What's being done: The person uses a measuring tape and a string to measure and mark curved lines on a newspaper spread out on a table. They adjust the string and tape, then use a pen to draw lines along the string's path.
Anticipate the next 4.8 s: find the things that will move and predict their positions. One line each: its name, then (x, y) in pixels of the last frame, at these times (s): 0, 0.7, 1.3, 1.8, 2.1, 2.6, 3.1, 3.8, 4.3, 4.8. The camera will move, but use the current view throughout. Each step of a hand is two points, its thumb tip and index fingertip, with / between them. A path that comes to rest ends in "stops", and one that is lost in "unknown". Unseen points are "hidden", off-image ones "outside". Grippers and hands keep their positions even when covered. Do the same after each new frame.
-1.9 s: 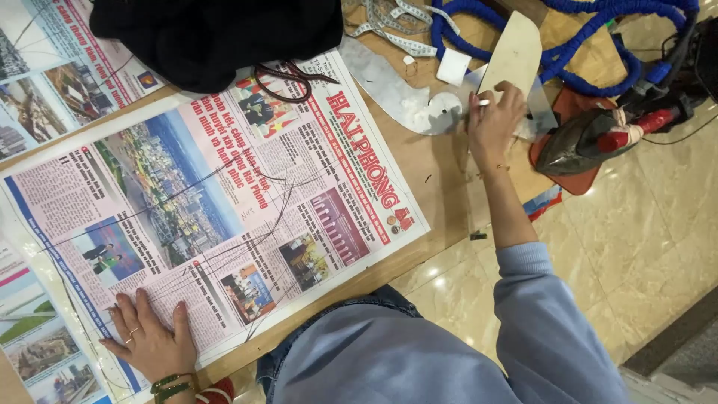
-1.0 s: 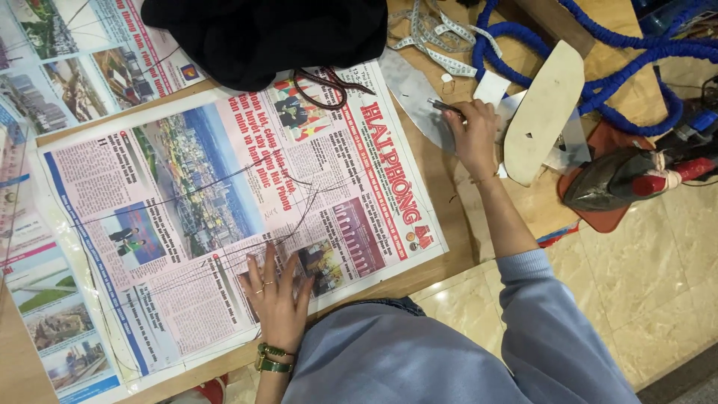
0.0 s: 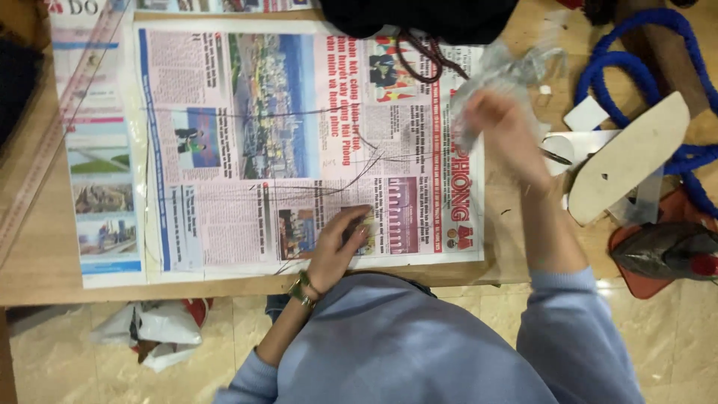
white measuring tape: (505, 76) (456, 164) (439, 188) (494, 158) (581, 133) (569, 147) (556, 153) (553, 147) (557, 147) (550, 131)
left hand: (366, 230)/(369, 207) (245, 172)/(255, 170) (343, 184)/(359, 179) (271, 165)/(282, 165) (290, 151)/(313, 158) (348, 168)/(360, 171) (413, 196)/(414, 180) (375, 154)/(375, 155) (349, 141)/(347, 125) (346, 112)/(343, 92)
right hand: (462, 124)/(461, 117) (649, 140)/(651, 144) (446, 157)/(446, 125) (527, 157)/(509, 164) (665, 116)/(656, 123) (484, 175)/(476, 157) (428, 181)/(432, 181) (543, 150)/(538, 164) (390, 163)/(388, 143) (357, 146)/(363, 131)

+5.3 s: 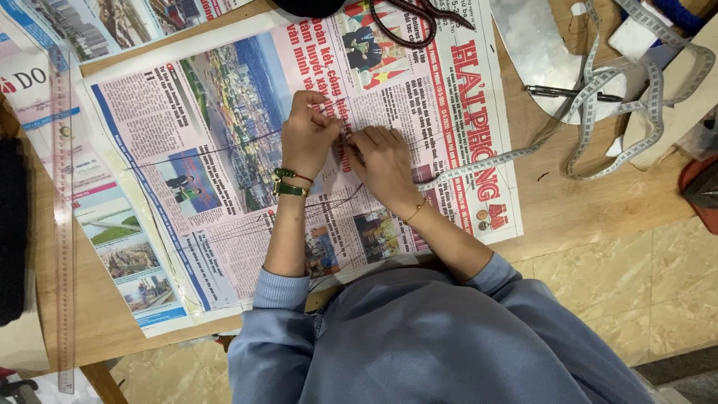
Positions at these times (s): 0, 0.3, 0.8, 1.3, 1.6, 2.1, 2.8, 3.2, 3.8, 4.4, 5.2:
left hand: (335, 124)/(325, 102) (334, 117)/(321, 92) (336, 116)/(318, 90) (340, 116)/(319, 89) (343, 116)/(320, 88) (343, 116)/(321, 88) (342, 119)/(319, 90) (342, 117)/(323, 92) (357, 126)/(352, 136) (362, 130)/(355, 137) (362, 141)/(357, 145)
right hand: (345, 146)/(350, 144) (350, 137)/(349, 137) (351, 134)/(351, 137) (353, 135)/(353, 138) (353, 146)/(362, 134) (371, 145)/(372, 148) (372, 143)/(373, 152) (371, 143)/(373, 152) (370, 148)/(371, 151) (383, 156)/(379, 156) (385, 164)/(381, 161)

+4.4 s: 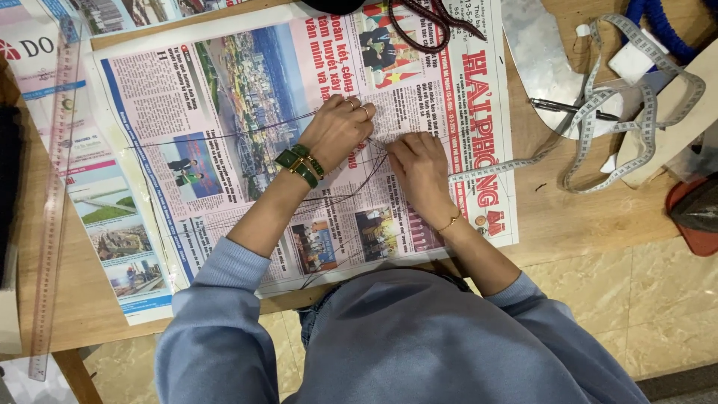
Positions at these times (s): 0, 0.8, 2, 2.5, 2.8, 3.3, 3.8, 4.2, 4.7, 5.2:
left hand: (371, 125)/(363, 131) (370, 136)/(366, 140) (382, 147)/(377, 155) (380, 146)/(375, 155) (388, 147)/(384, 152) (389, 152)/(385, 153) stops
right hand: (391, 151)/(388, 150) (393, 159)/(389, 156) (400, 162)/(399, 161) (399, 160)/(398, 159) (398, 159)/(398, 159) (412, 161)/(411, 159) (412, 160)/(411, 159) (412, 159)/(410, 158) (421, 154)/(420, 153) (421, 155)/(422, 156)

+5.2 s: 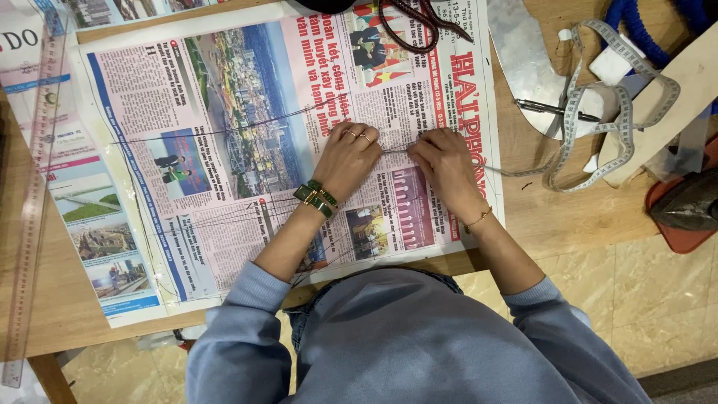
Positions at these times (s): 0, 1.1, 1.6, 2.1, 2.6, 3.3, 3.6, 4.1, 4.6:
white measuring tape: (573, 119) (582, 119) (588, 115) (589, 115) (576, 126) (512, 138) stops
left hand: (383, 150)/(376, 152) (399, 150)/(399, 151) (401, 147)/(400, 150) (402, 147)/(401, 148) (387, 178)/(388, 151) (276, 288)/(249, 284) (192, 334)/(156, 336) (144, 355)/(108, 352) (124, 339)/(86, 336)
right hand: (410, 153)/(411, 154) (478, 126)/(479, 125) (483, 123)/(480, 122) (484, 122)/(482, 122) (500, 124)/(500, 117) (331, 183)/(324, 167) (203, 276)/(185, 256) (118, 316)/(106, 294) (125, 304)/(111, 289)

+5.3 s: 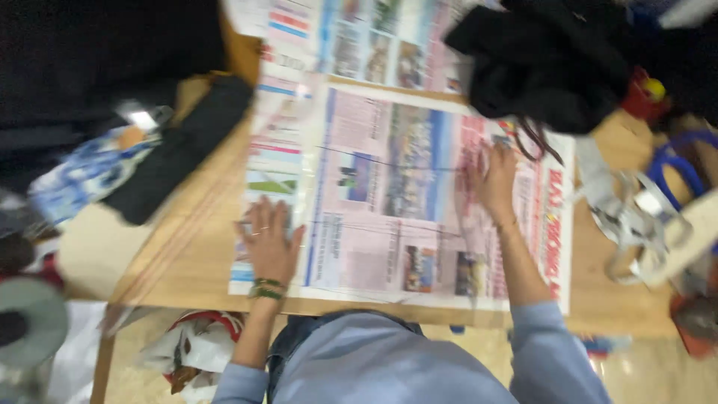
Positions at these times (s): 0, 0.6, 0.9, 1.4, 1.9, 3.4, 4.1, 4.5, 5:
white measuring tape: (630, 230) (630, 230) (630, 230) (628, 241) (536, 229) (567, 247) (656, 189) (667, 186) (674, 181)
left hand: (303, 227)/(283, 204) (309, 221)/(288, 196) (309, 220)/(288, 197) (299, 227)/(280, 205) (296, 232)/(275, 209) (437, 225)/(442, 200) (474, 200)/(471, 198) (476, 180)/(478, 174) (479, 175)/(480, 167)
right hand: (471, 164)/(483, 146) (566, 219)/(580, 208) (568, 220)/(572, 206) (574, 195)/(574, 188) (472, 203)/(470, 203) (442, 230)/(441, 225) (547, 204)/(554, 194) (489, 197)/(491, 197) (480, 184)/(483, 182)

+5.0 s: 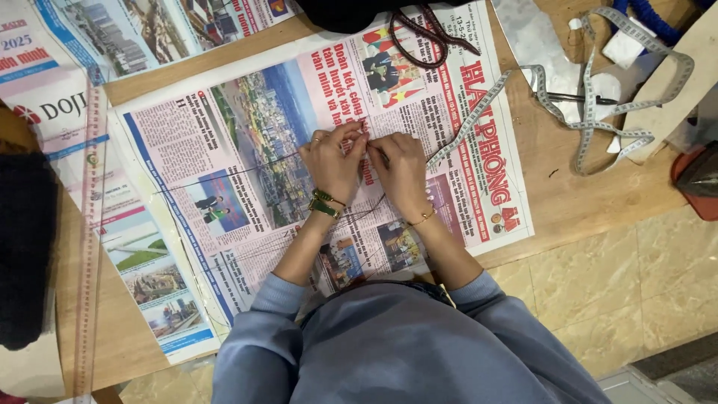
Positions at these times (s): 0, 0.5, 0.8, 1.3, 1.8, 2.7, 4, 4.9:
left hand: (366, 137)/(361, 129) (363, 136)/(355, 123) (364, 136)/(350, 124) (365, 135)/(350, 123) (365, 135)/(349, 121) (367, 136)/(350, 121) (387, 147)/(381, 133) (396, 151)/(387, 155)
right hand: (370, 150)/(370, 149) (373, 145)/(372, 148) (374, 145)/(375, 149) (376, 150)/(379, 145) (400, 158)/(399, 157) (398, 157)/(400, 158) (399, 159)/(401, 161) (407, 162)/(407, 162)

